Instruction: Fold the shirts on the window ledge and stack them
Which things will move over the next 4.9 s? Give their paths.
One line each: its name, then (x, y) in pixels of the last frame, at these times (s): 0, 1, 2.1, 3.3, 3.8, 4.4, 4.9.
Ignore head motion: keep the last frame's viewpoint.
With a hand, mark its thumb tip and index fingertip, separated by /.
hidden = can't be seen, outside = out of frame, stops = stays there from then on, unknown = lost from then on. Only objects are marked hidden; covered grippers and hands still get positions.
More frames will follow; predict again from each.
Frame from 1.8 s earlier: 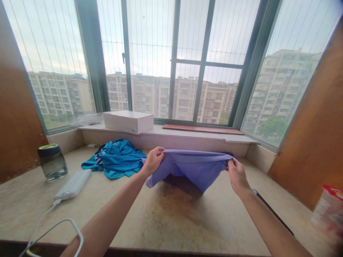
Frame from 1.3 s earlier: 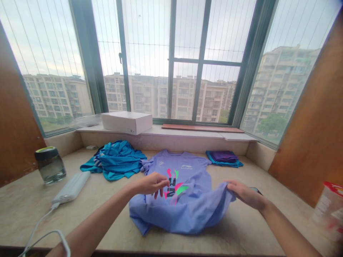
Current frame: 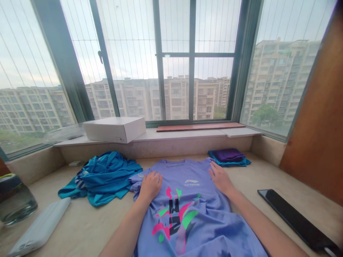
lavender printed T-shirt: (185, 208) (185, 214) (187, 218) (186, 217) (187, 218) (185, 217) (184, 219)
left hand: (162, 177)/(161, 175) (165, 184)/(165, 178) stops
right hand: (208, 172)/(207, 166) (198, 177)/(197, 168) unknown

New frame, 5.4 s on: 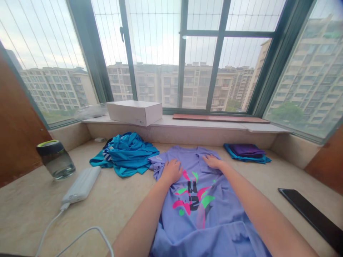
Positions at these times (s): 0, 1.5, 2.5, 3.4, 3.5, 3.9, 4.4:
lavender printed T-shirt: (197, 198) (194, 199) (192, 199) (196, 198) (197, 199) (201, 199) (203, 188)
left hand: (182, 168)/(181, 163) (150, 144)/(148, 144) (178, 155)/(174, 154) (178, 162)/(177, 157) (178, 169)/(177, 163) (156, 251)/(159, 219) (145, 195)/(150, 191)
right hand: (202, 155)/(203, 153) (201, 160)/(203, 155) (202, 159)/(203, 155) (207, 157)/(204, 152) (212, 161)/(207, 156) outside (295, 206)/(283, 202)

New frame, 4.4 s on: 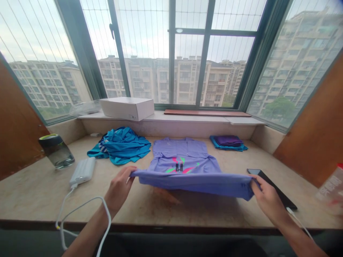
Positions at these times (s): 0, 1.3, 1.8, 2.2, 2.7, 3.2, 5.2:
lavender printed T-shirt: (185, 171) hidden (187, 171) (185, 174) (183, 180) (191, 188) (175, 171)

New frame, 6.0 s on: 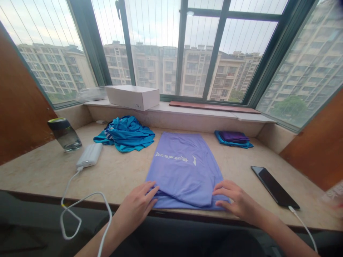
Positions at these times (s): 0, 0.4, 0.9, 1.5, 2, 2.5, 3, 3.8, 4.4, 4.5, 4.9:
lavender printed T-shirt: (183, 169) (184, 170) (184, 172) (184, 181) (183, 169) (185, 161) (187, 154) (184, 149) (184, 145) (183, 144) (181, 147)
left hand: (154, 199)/(161, 190) (152, 208)/(161, 206) (149, 210)/(155, 208) (135, 196)/(143, 189) (160, 148)/(163, 144) (172, 160)/(176, 154) (173, 169)/(177, 155) (170, 161)/(173, 156) (168, 155)/(171, 155) (167, 152)/(171, 151) (164, 147)/(168, 145)
right hand: (217, 204)/(213, 200) (213, 191)/(208, 191) (220, 224)/(210, 203) (238, 212)/(230, 207) (200, 146)/(198, 142) (200, 151)/(197, 145) (193, 168)/(189, 157) (198, 159)/(195, 161) (201, 153)/(199, 153) (200, 155)/(198, 151) (204, 152)/(203, 154)

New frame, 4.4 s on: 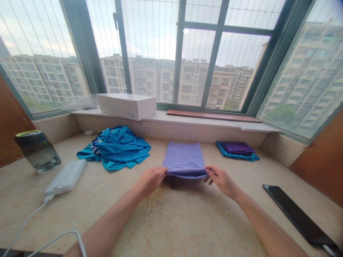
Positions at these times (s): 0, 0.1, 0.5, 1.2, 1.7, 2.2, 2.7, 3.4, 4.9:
lavender printed T-shirt: (184, 161) (184, 160) (181, 166) (180, 173) (178, 172) (181, 173) (185, 171) (188, 183) (182, 188)
left hand: (165, 174)/(170, 173) (164, 170)/(169, 169) (161, 166)/(166, 163) (162, 164)/(161, 156) (163, 162)/(164, 152) (171, 174)/(174, 170) (171, 177)/(174, 173) (176, 186)/(183, 181) (175, 177)/(183, 179)
right hand: (206, 171)/(202, 171) (204, 174)/(201, 168) (210, 172)/(208, 173) (200, 163)/(202, 155) (198, 174)/(192, 169) (199, 174)/(193, 169) (192, 188)/(185, 185) (198, 170)/(196, 164) (192, 182)/(188, 181)

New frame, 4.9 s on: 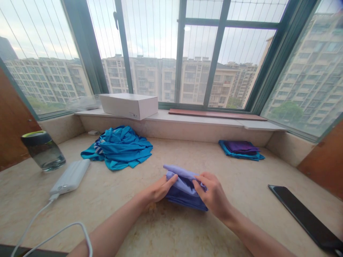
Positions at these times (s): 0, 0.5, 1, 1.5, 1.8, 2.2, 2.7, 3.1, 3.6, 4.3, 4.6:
lavender printed T-shirt: (185, 188) (183, 187) (185, 183) (186, 184) (188, 184) (187, 184) (185, 180) (182, 176) (192, 177) (196, 185) (198, 179)
left hand: (177, 177)/(185, 179) (176, 175)/(177, 176) (167, 175)/(175, 170) (175, 181)/(178, 169) (170, 174)/(178, 172) (176, 191)/(183, 176) (172, 181)/(185, 177) (180, 193)/(191, 179) (187, 184)/(189, 173) (190, 164)/(193, 166) (193, 169)/(192, 162)
right hand: (195, 182)/(191, 181) (196, 201)/(186, 198) (198, 191)/(196, 189) (204, 187)/(197, 187) (205, 186)/(196, 175) (206, 189)/(195, 187) (202, 201)/(192, 192) (200, 191)/(190, 187) (196, 175)/(192, 168) (200, 177)/(196, 165) (204, 171)/(199, 163)

